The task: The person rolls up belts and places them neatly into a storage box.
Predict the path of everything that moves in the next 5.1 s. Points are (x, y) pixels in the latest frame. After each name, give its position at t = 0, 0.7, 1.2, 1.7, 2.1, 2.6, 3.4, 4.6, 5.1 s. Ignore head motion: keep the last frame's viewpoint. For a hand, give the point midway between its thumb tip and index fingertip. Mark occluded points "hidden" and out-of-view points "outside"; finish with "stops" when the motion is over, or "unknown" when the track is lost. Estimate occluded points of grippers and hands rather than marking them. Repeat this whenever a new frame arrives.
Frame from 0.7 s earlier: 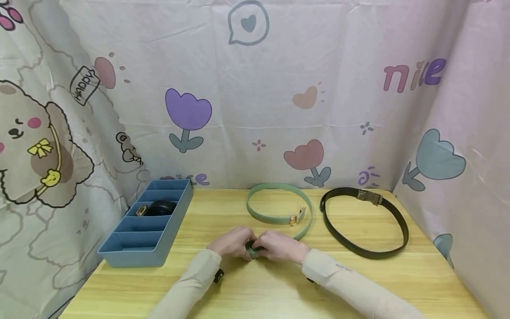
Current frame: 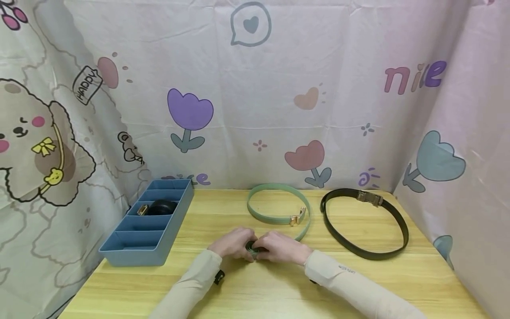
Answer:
left hand: (250, 259) (250, 260) (254, 259) (255, 258) (259, 260) stops

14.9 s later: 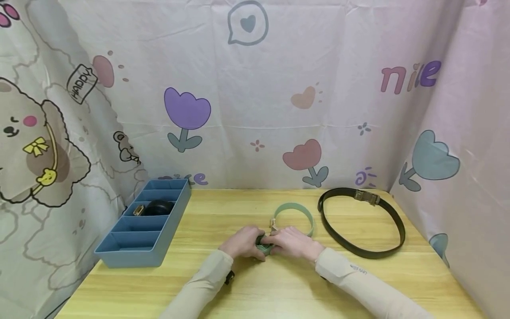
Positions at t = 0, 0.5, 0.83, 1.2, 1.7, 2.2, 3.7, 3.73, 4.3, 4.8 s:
green belt with gold buckle: (274, 232) (274, 232) (272, 233) (272, 233) (271, 235) (264, 240) stops
left hand: (260, 256) (261, 256) (260, 256) (261, 255) (265, 229) (244, 216) (253, 237) (253, 237) (259, 246) (261, 252)

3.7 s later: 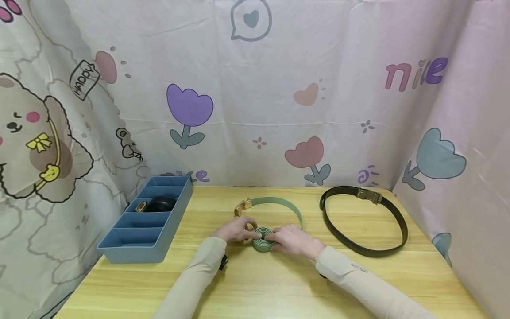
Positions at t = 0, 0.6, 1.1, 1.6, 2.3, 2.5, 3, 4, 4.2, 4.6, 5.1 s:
left hand: (254, 235) (261, 244) (263, 250) (265, 251) (267, 252) (267, 252) (265, 249) (267, 251) stops

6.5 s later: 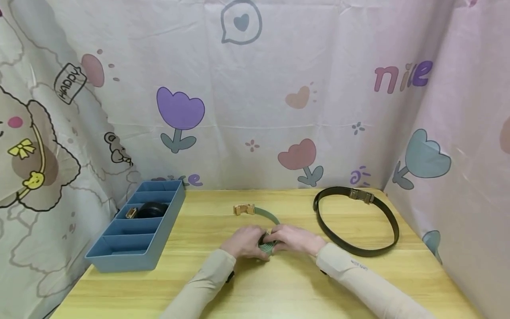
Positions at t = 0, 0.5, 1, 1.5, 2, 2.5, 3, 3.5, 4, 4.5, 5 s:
green belt with gold buckle: (267, 240) (267, 240) (268, 237) (267, 235) (265, 234) (266, 233) (265, 233) (267, 234) (265, 231) (264, 224) (262, 225)
left hand: (263, 254) (265, 254) (265, 253) (263, 246) (259, 237) (258, 239) (260, 242) (260, 241) (251, 230) (249, 221) (260, 225)
right hand: (262, 252) (265, 251) (264, 252) (263, 251) (263, 247) (263, 244) (261, 244) (266, 245) (264, 239) (263, 229) (256, 230)

